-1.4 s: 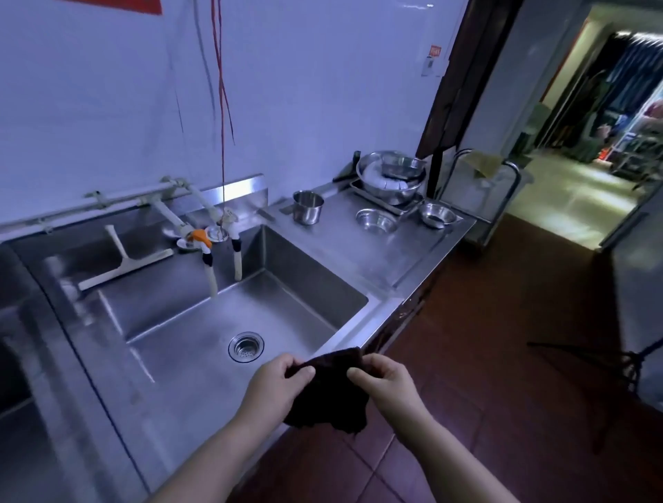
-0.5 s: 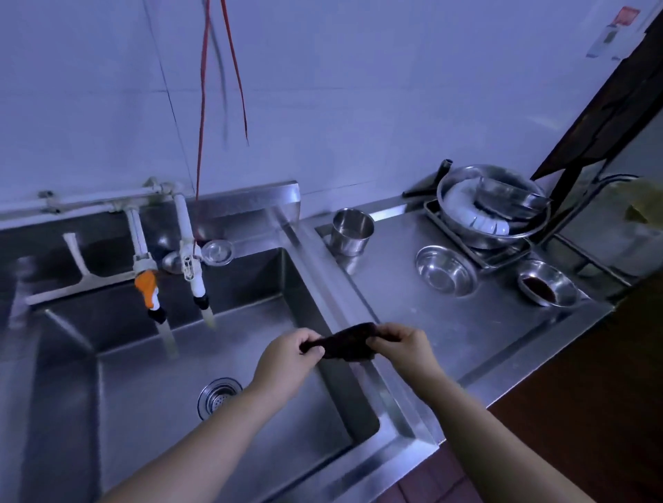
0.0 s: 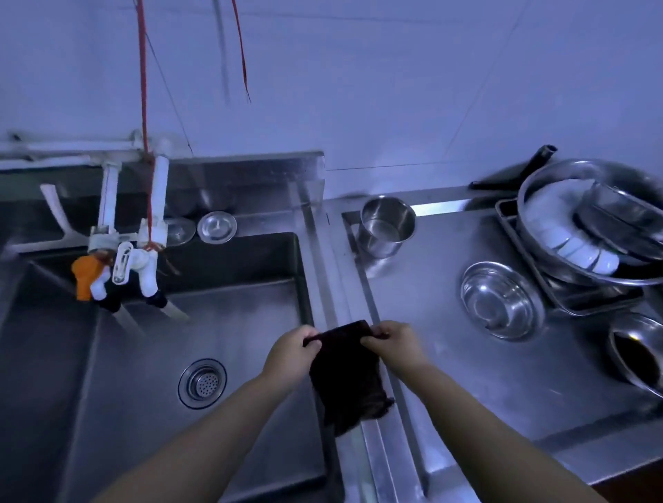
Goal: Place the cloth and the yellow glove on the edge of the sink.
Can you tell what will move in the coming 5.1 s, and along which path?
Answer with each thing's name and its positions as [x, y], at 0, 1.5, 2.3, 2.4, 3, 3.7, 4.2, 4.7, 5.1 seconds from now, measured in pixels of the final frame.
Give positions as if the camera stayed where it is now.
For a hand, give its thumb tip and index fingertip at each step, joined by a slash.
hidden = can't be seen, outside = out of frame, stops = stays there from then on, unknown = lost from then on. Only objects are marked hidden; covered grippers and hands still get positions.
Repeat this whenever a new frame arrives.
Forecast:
left hand: [316, 341]/[322, 340] outside outside outside outside outside outside unknown
right hand: [362, 343]/[364, 343] outside outside outside outside outside outside outside outside

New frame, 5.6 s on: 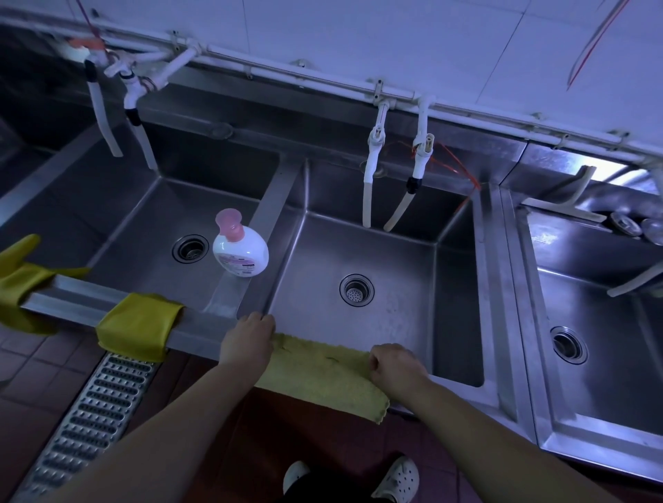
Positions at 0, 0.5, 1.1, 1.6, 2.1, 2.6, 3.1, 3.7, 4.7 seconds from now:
yellow-green cloth: [322, 376] [317, 373] [308, 371] [295, 374] [324, 367] [555, 386] outside outside outside
left hand: [265, 333]/[270, 328] [261, 326]/[262, 331] [238, 330]/[246, 331] [249, 339]/[241, 329] [278, 353]/[273, 349] [476, 338]/[477, 342] outside outside outside
right hand: [372, 364]/[370, 364] [373, 364]/[367, 363] [366, 340]/[362, 346] [316, 347]/[315, 332] [343, 335]/[342, 337] [558, 339]/[575, 299] outside outside outside

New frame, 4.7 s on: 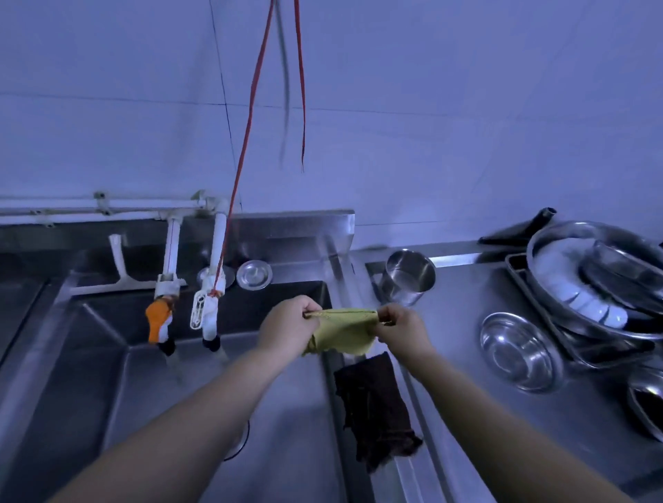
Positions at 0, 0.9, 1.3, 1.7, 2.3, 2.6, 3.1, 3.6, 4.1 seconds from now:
left hand: [315, 321]/[324, 316] [335, 362]/[348, 350] [316, 351]/[326, 336] outside/[113, 492] unknown
right hand: [373, 328]/[369, 324] [385, 339]/[375, 332] [368, 334]/[354, 331] [207, 432]/[195, 427] outside unknown

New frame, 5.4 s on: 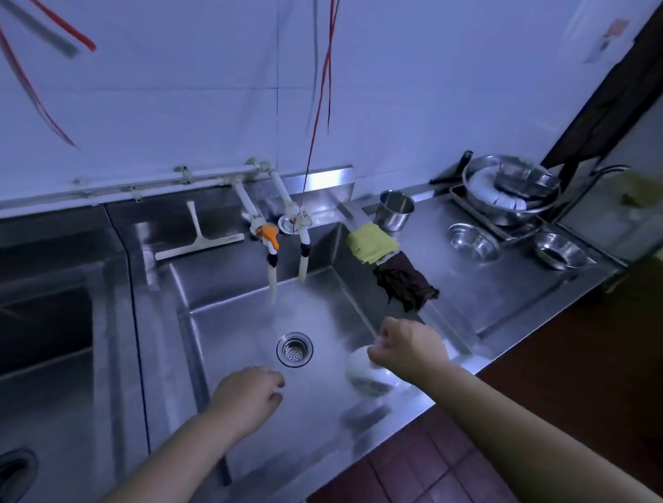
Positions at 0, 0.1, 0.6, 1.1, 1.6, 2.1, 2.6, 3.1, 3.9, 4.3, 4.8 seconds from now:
white soap bottle with pink pump: [371, 370] [369, 350] [351, 252] [335, 207] [321, 199] [322, 198] [322, 198] hidden hidden hidden hidden
left hand: [279, 383]/[287, 374] [290, 357]/[296, 351] [302, 286]/[305, 287] [326, 263]/[325, 268] [330, 260]/[328, 266] [329, 265]/[327, 261] [220, 382]/[218, 370] unknown
right hand: [380, 345]/[391, 343] [376, 322]/[387, 320] [351, 230]/[359, 227] [335, 188]/[339, 186] [323, 177]/[325, 178] [342, 192]/[344, 195] [245, 292]/[251, 291] outside unknown

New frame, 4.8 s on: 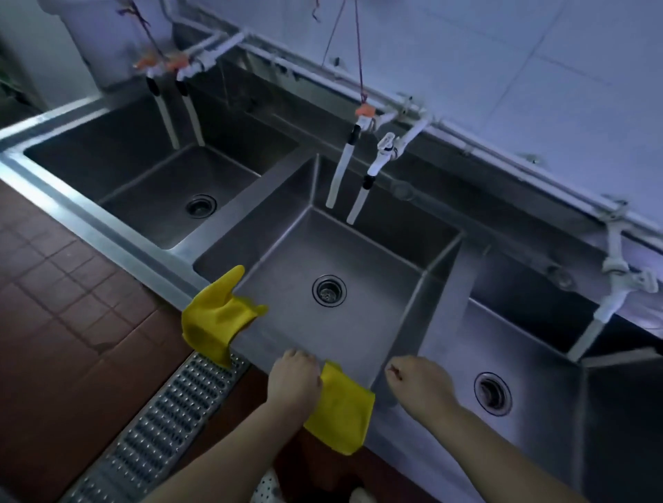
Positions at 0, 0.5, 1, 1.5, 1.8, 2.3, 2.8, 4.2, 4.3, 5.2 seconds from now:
yellow rubber glove: [340, 412] [286, 390] [284, 393] [219, 324] [228, 320] [227, 342] [279, 333] outside outside outside
yellow rubber glove: [218, 316] [218, 316] [218, 316] [204, 331] [195, 341] [189, 358] [314, 281] hidden hidden outside
left hand: [312, 368]/[311, 375] [238, 389]/[240, 388] [256, 366]/[258, 364] [171, 310]/[176, 310] [172, 311]/[171, 304] [178, 325]/[170, 322] [255, 295]/[259, 293] outside outside outside
right hand: [393, 364]/[397, 380] [327, 339]/[321, 337] [295, 336]/[295, 329] [222, 273]/[224, 271] [216, 270]/[205, 267] [217, 292]/[212, 291] [306, 318]/[306, 310] outside outside outside

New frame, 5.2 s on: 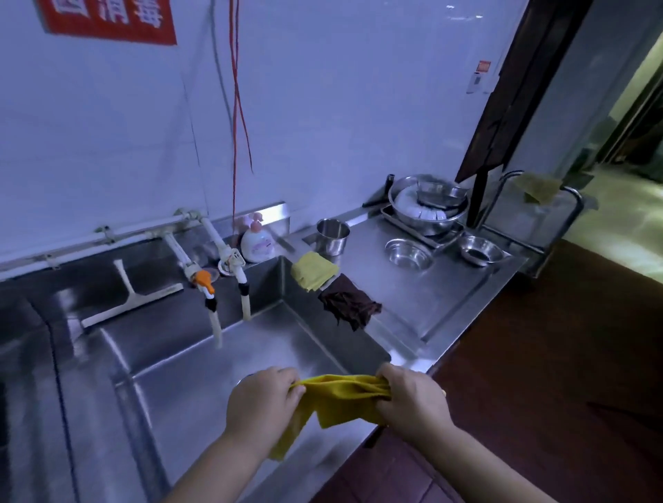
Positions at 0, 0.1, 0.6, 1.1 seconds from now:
yellow rubber glove: [340, 398] [335, 375] [245, 247] [240, 220]
yellow rubber glove: [290, 431] [290, 407] hidden hidden
left hand: [303, 378]/[296, 381] [299, 360]/[289, 364] [185, 214]/[189, 220] [213, 186]/[219, 186]
right hand: [382, 400]/[381, 387] [373, 374]/[372, 361] [268, 242]/[271, 237] [254, 213]/[258, 211]

